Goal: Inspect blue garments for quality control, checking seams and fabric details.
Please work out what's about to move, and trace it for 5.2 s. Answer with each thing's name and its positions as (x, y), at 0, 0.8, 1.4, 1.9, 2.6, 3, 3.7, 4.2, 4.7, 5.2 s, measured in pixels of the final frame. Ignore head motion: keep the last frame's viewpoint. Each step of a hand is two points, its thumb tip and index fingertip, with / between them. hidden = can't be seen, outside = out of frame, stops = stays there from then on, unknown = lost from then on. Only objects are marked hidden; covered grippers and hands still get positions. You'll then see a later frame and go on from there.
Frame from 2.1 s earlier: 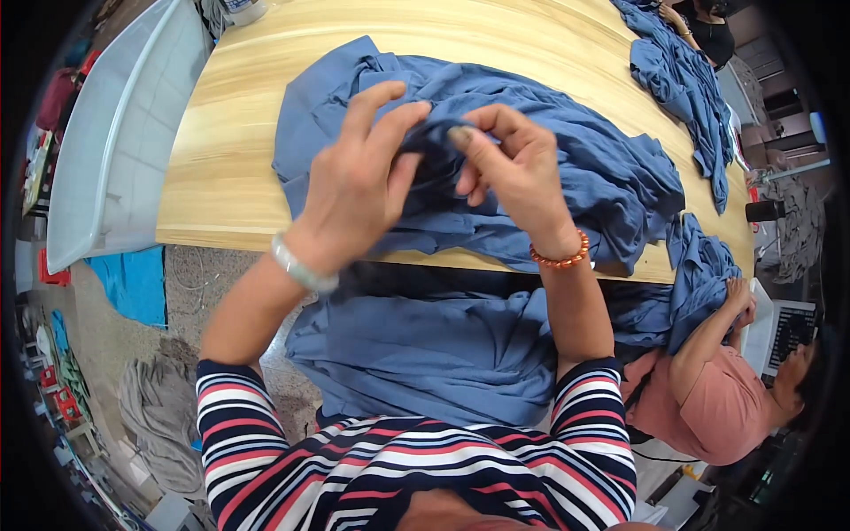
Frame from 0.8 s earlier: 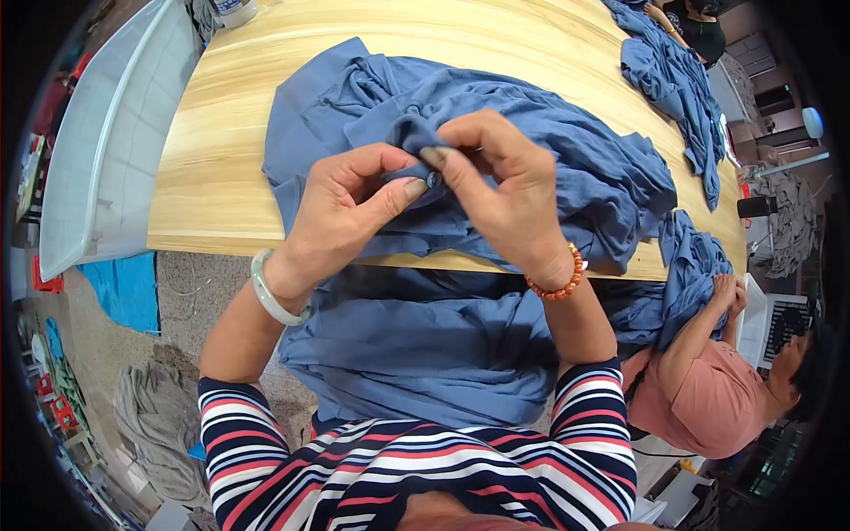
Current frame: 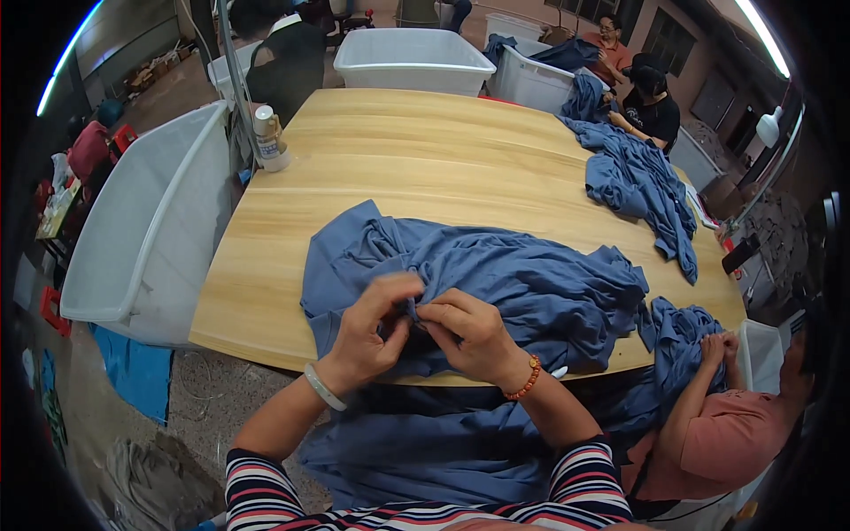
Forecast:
blue buttoned shirt: (485, 295) (491, 295) (476, 305) (480, 310) (487, 305) (488, 303) (506, 310) (504, 305) (518, 301) (519, 304)
left hand: (395, 304)/(402, 284) (415, 323)/(414, 314) (396, 296)/(398, 298) (401, 314)/(404, 303) (414, 332)/(416, 320) (423, 324)/(425, 321) (403, 317)/(399, 322) (396, 317)/(402, 300) (404, 318)/(400, 310) (395, 312)/(391, 305)
right hand: (431, 317)/(423, 307) (435, 322)/(433, 313) (468, 286)/(473, 280) (428, 310)/(424, 301) (441, 285)/(437, 282) (438, 299)/(436, 294) (426, 323)/(422, 309) (421, 320)/(421, 308) (423, 319)/(430, 313) (423, 321)/(430, 316)

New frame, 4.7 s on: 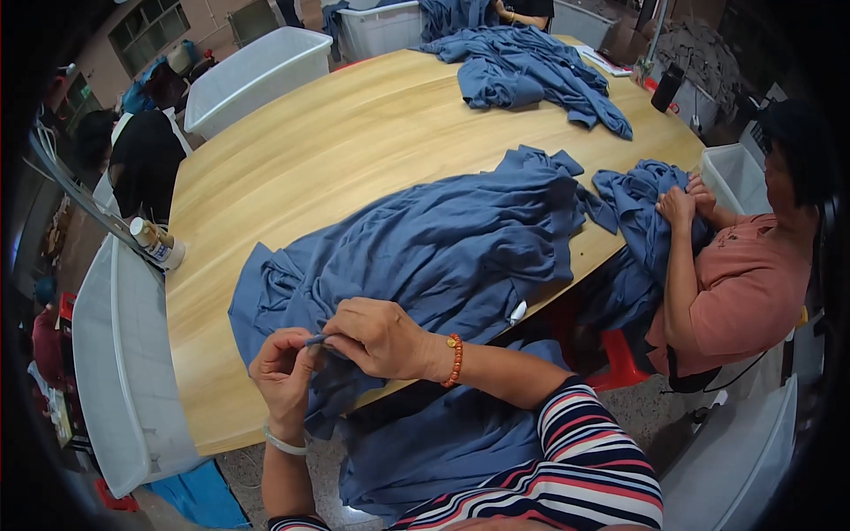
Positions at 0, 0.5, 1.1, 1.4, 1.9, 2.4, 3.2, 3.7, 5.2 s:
blue buttoned shirt: (425, 265) (426, 270) (422, 272) (422, 268) (423, 289) (483, 426) (478, 435) stops
blue buttoned shirt: hidden hidden hidden hidden hidden (361, 320) (366, 310) (400, 288) (406, 297)
left hand: (318, 348)/(311, 342) (306, 347)/(299, 344) (309, 340)/(303, 338) (321, 346)/(311, 336) (263, 408)/(258, 421) outside (302, 346)/(296, 341) (318, 353)/(306, 335) (330, 275)/(316, 253)
right hand: (334, 341)/(334, 333) (332, 345)/(332, 338) (331, 339)/(329, 332) (337, 332)/(331, 322) (392, 266)/(367, 223) (656, 351)/(638, 313) (460, 255)/(451, 256) (316, 291)/(325, 278) (310, 235)/(322, 233)

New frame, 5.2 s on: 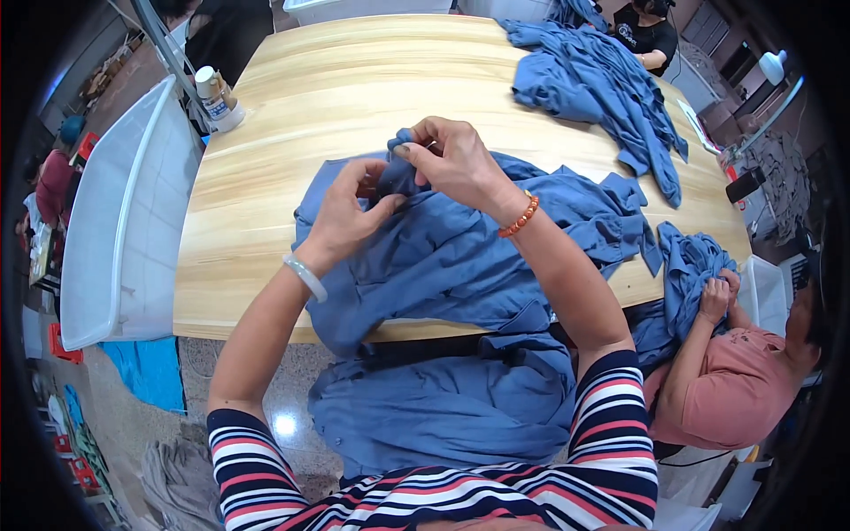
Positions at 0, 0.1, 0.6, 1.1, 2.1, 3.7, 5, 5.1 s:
blue buttoned shirt: (465, 246) (468, 252) (506, 268) (546, 267) (534, 269) (523, 287) (510, 284) (514, 283)
left hand: (395, 195)/(389, 169) (398, 193)/(397, 182) (427, 192)/(431, 187) (421, 203)/(423, 204) (433, 230)/(443, 210) (418, 237)/(433, 225) (398, 232)/(405, 223) (402, 232)/(408, 221)
right hand: (398, 146)/(409, 151) (403, 145)/(412, 150) (439, 175)/(436, 172) (448, 199)/(453, 189) (466, 230)/(461, 216) (485, 251)/(486, 241) (442, 233)/(434, 215) (437, 229)/(429, 212)

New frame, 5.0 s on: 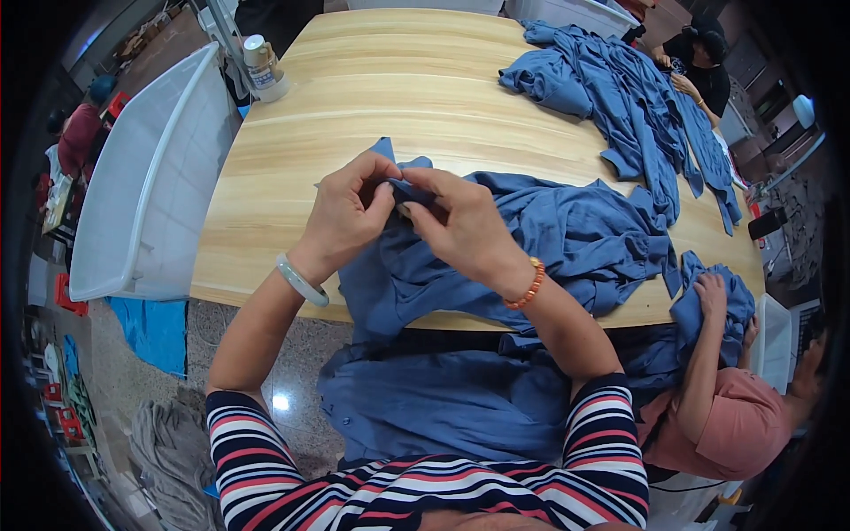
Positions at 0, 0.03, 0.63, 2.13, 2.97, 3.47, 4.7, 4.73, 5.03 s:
blue buttoned shirt: (485, 252) (488, 251) (484, 251) (531, 250) (531, 245) (526, 250) (477, 250) stops
left hand: (386, 189)/(394, 181) (390, 189)/(396, 180) (415, 170)/(418, 145) (416, 190)/(417, 191) (406, 200)/(406, 191) (415, 204)/(411, 199) (393, 188)/(402, 172) (396, 185)/(406, 166) (417, 219)/(418, 184)
right hand: (426, 195)/(421, 176) (422, 189)/(416, 172) (438, 153)/(441, 152) (439, 199)/(438, 182) (429, 208)/(426, 196) (439, 197)/(442, 191) (420, 185)/(423, 183) (423, 181)/(426, 181) (446, 147)/(445, 155)

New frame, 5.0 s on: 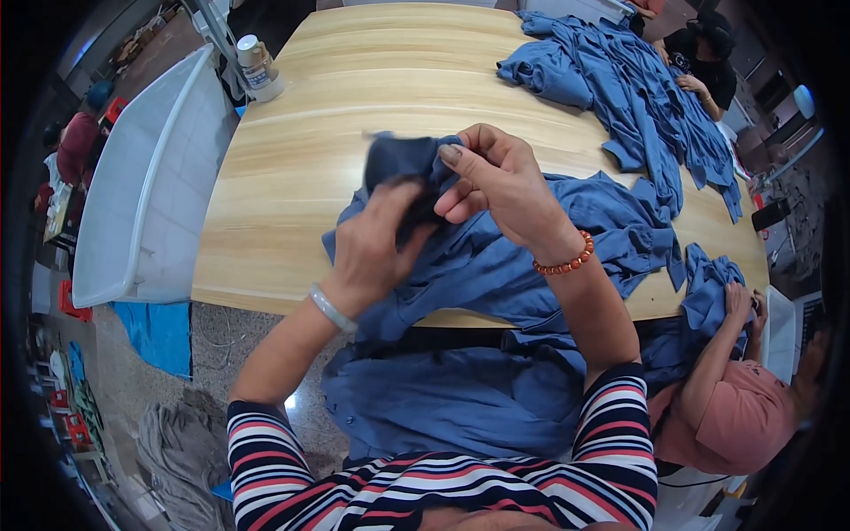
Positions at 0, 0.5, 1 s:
left hand: (419, 217)/(419, 182) (392, 216)/(395, 207) (403, 201)/(406, 198)
right hand: (447, 143)/(446, 151) (464, 128)/(459, 131) (421, 188)/(421, 186)

